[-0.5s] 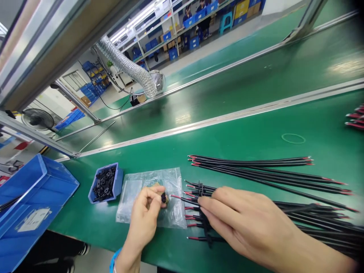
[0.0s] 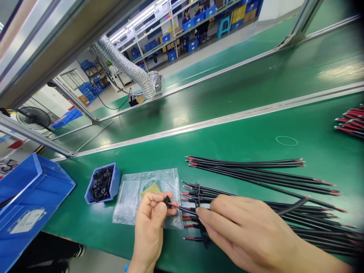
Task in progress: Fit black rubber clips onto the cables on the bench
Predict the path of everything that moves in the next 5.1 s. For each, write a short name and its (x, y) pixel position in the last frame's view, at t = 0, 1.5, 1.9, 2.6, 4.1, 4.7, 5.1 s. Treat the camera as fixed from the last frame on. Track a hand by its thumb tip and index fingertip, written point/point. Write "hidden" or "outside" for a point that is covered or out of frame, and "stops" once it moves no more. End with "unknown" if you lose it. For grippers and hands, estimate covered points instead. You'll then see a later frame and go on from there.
black cable with red wire tips: (245, 218) (243, 234) (261, 205) (258, 206) hidden hidden hidden
black rubber clip: (168, 202) (201, 230) (203, 193) (199, 194) hidden hidden hidden
black cable with red wire tips: hidden hidden hidden hidden (259, 176) (263, 180) (254, 185)
black rubber clip: hidden hidden hidden hidden hidden (147, 189) (160, 191)
left hand: (166, 203)/(163, 203) (209, 234)/(208, 224) (118, 185)/(115, 178) (131, 186)/(131, 178) unknown
right hand: (207, 215)/(200, 219) (213, 226)/(214, 250) (216, 189)/(213, 196) (209, 193)/(206, 197) (225, 171)/(222, 172) (224, 168)/(225, 175) (220, 177)/(217, 184)

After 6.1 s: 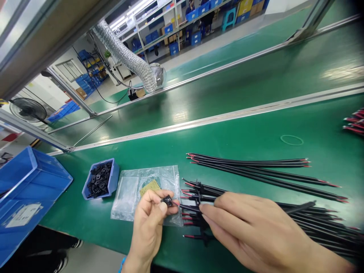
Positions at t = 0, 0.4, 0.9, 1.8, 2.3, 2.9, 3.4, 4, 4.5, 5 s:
black cable with red wire tips: (245, 217) (253, 220) (259, 226) (239, 239) (249, 240) (268, 216) hidden hidden hidden hidden
black rubber clip: (167, 201) (172, 205) (185, 217) (198, 237) (203, 232) (203, 204) hidden hidden hidden hidden
black cable with red wire tips: hidden hidden hidden hidden hidden hidden (255, 173) (260, 178) (265, 182) (266, 186)
black rubber clip: hidden hidden hidden hidden hidden hidden (91, 181) (144, 187) (155, 187) (155, 188)
left hand: (167, 201)/(162, 205) (176, 214)/(168, 206) (186, 229)/(182, 210) (207, 247)/(202, 232) (213, 235)/(209, 229) (103, 176)/(101, 170) (100, 176)/(98, 179) (144, 189)/(144, 183) (154, 186)/(156, 187) (151, 188)/(155, 188)
right hand: (213, 215)/(203, 215) (213, 214)/(205, 217) (225, 227)/(207, 222) unknown

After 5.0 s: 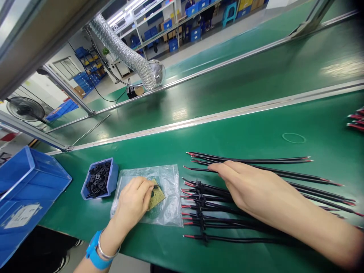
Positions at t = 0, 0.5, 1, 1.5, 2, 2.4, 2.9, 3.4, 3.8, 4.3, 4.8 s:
black cable with red wire tips: (267, 186) (260, 197) (248, 219) (255, 220) (253, 234) (251, 244) (254, 241) (265, 210) (269, 211) (263, 212) (268, 213)
black rubber clip: (155, 187) (161, 193) (171, 202) (172, 205) (190, 224) (201, 237) (203, 230) (207, 197) (204, 197) (202, 196) (205, 198)
left hand: (151, 188)/(154, 188) (159, 193)/(159, 201) (164, 197)/(163, 208) (171, 215)/(164, 204) (198, 240)/(186, 219) (215, 250)/(205, 230) (212, 234)/(210, 229) (124, 186)/(122, 175) (99, 177)/(100, 177) (204, 206)/(199, 194) (203, 199)/(204, 190)
right hand: (232, 175)/(211, 170) (215, 187)/(205, 184) (210, 215)/(193, 213) (220, 215)/(201, 213) (223, 232)/(209, 234) (217, 234)/(219, 256) (212, 229)/(215, 255) (219, 194)/(214, 195) (215, 195)/(213, 198) (213, 199)/(210, 203) (214, 195)/(213, 205)

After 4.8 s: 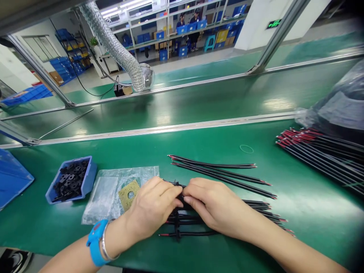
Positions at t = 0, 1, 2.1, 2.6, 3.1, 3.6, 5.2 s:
black cable with red wire tips: hidden (224, 170) (231, 168) (226, 191) (217, 209) (217, 210) (220, 237)
black rubber clip: hidden (75, 173) (125, 187) (139, 188) (146, 202) (148, 204) (177, 238)
left hand: (179, 198)/(181, 189) (77, 172)/(78, 171) (127, 186)/(127, 185) (138, 191)/(140, 194) (142, 197)/(141, 206) (145, 204)/(143, 209) (180, 244)/(177, 230)
right hand: (188, 194)/(187, 203) (199, 170)/(197, 170) (205, 161)/(197, 160) (198, 188)/(189, 187) (187, 212)/(176, 207) (192, 216)/(178, 209) unknown

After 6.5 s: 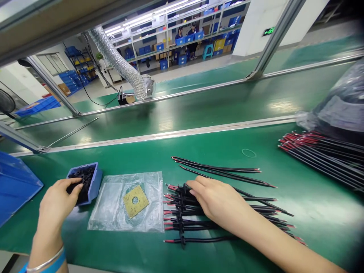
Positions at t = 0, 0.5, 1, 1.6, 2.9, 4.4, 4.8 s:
black cable with red wire tips: (237, 190) (235, 187) (233, 187) (222, 200) (217, 232) (231, 202) hidden
black rubber clip: hidden (65, 177) (129, 190) (143, 194) (172, 231) (185, 188) hidden
left hand: (80, 181)/(81, 181) (68, 179)/(64, 172) (129, 191)/(128, 186) (138, 199)/(144, 190) (180, 241)/(175, 225) (79, 179)/(78, 180) unknown
right hand: (196, 188)/(192, 193) (202, 173)/(199, 175) (201, 173)/(196, 171) (193, 192)/(187, 191) (191, 228)/(192, 243) (196, 187)/(191, 188) (201, 175)/(195, 176)

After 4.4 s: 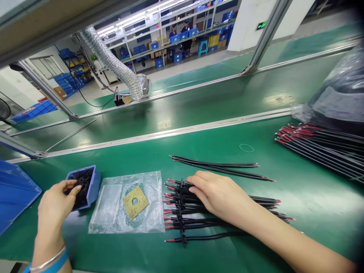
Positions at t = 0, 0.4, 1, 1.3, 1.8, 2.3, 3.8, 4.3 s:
black cable with red wire tips: hidden (223, 169) (223, 168) (228, 184) (221, 198) (217, 209) (222, 241) (240, 212)
black rubber clip: hidden hidden (138, 197) (146, 195) (147, 201) (148, 208) (184, 242) (193, 200)
right hand: (195, 185)/(190, 186) (199, 173)/(193, 174) (201, 165)/(199, 169) (196, 179)/(192, 182) (191, 196)/(183, 196) (189, 210)/(181, 214) unknown

